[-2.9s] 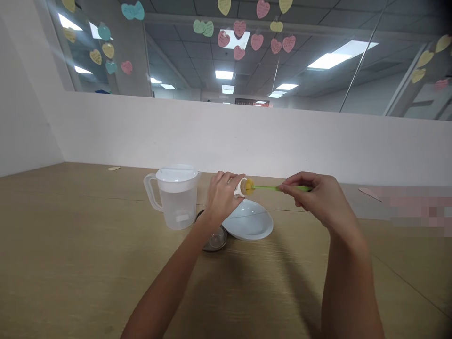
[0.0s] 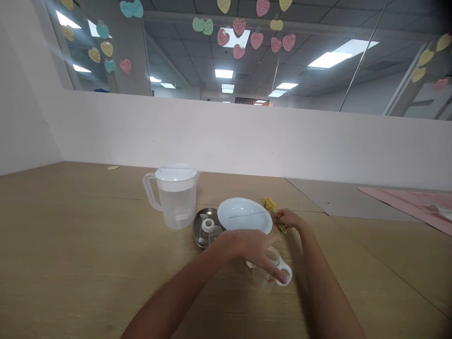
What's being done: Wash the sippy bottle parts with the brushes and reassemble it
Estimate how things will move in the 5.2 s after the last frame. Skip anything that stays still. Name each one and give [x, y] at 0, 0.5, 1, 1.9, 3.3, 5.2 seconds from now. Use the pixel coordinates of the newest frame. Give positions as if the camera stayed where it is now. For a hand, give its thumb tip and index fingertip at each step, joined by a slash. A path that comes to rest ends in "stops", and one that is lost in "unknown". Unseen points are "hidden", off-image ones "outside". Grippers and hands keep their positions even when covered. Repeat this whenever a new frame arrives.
yellow sponge brush with green handle: [275, 214] [274, 227] stops
thin wire straw brush: [247, 215] [247, 215] [249, 214] [278, 171] [274, 180] hidden
clear straw with round top and weighted end: [202, 234] [202, 234] [201, 233] [237, 195] [243, 190] [242, 187]
left hand: [285, 281]/[283, 243] [214, 217]/[213, 219] [214, 220]/[211, 217] [240, 191]/[242, 190] [244, 190]/[251, 187] [241, 186]/[250, 184]

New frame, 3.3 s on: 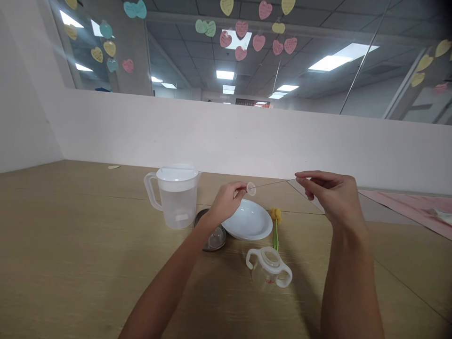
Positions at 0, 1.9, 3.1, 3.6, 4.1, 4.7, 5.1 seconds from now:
clear sippy bottle with white handles: [268, 268] [268, 268] [268, 268] [267, 268] [255, 262] [246, 248] [247, 250]
thin wire straw brush: [277, 182] hidden [248, 219] [244, 225] [246, 224] [250, 221] [250, 221]
clear straw with round top and weighted end: [244, 191] [244, 188] [261, 197] [252, 218] [242, 228] [255, 209] [252, 208]
left hand: [245, 191]/[253, 188] [242, 187]/[251, 185] [257, 249]/[256, 228] [267, 280]/[251, 236] [264, 278]/[252, 253] [251, 259]/[241, 240] [250, 259]/[242, 240]

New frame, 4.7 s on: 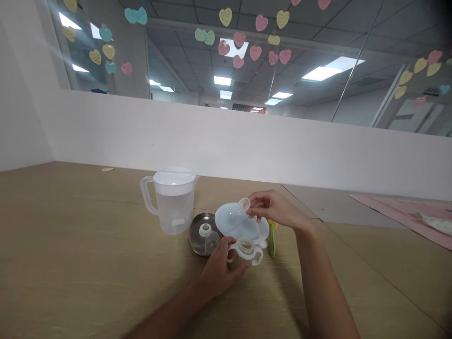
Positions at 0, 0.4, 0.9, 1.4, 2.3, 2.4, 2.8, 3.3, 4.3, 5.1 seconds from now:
clear sippy bottle with white handles: [244, 253] [246, 255] [246, 254] [242, 258] [238, 271] [241, 274] [245, 281] [249, 275] [239, 266] [242, 269]
clear straw with round top and weighted end: [254, 214] [249, 213] [248, 220] [243, 240] hidden hidden hidden hidden hidden hidden
white screw collar with spout: [206, 230] [206, 230] [207, 228] [204, 230] [230, 255] [232, 258] [242, 256] [252, 246] [244, 249] [246, 252]
left hand: [249, 264]/[239, 245] [248, 264]/[240, 245] [207, 227]/[209, 221] [202, 230]/[208, 226] [224, 256]/[232, 247] [226, 261]/[235, 253] [226, 246]/[231, 242] [238, 257]/[242, 246] [241, 267]/[236, 235] [244, 269]/[239, 240]
right hand: [247, 212]/[246, 211] [244, 213]/[241, 211] [246, 220]/[240, 210] [246, 240]/[238, 229] [236, 263]/[237, 244] [235, 262]/[235, 248] [236, 264]/[247, 260] [252, 250]/[260, 243] [247, 249]/[244, 235] [255, 249]/[251, 247]

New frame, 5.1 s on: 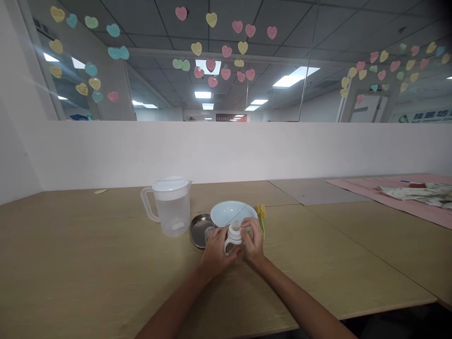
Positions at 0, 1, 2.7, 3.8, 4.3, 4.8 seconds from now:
clear dome cap: [210, 234] [210, 234] hidden [234, 224] stops
right hand: [244, 230]/[241, 230] [237, 231]/[235, 217] [230, 232]/[234, 220] [230, 234]/[237, 216] [234, 233]/[241, 212] [236, 231]/[237, 215]

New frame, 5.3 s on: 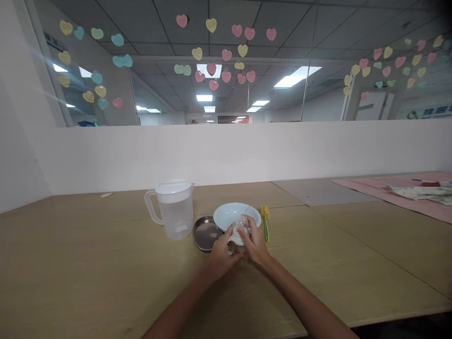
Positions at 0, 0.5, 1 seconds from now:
clear dome cap: [242, 226] [253, 217] [246, 223]
right hand: [241, 230]/[242, 217] [250, 225]/[254, 210] [251, 229]/[245, 216]

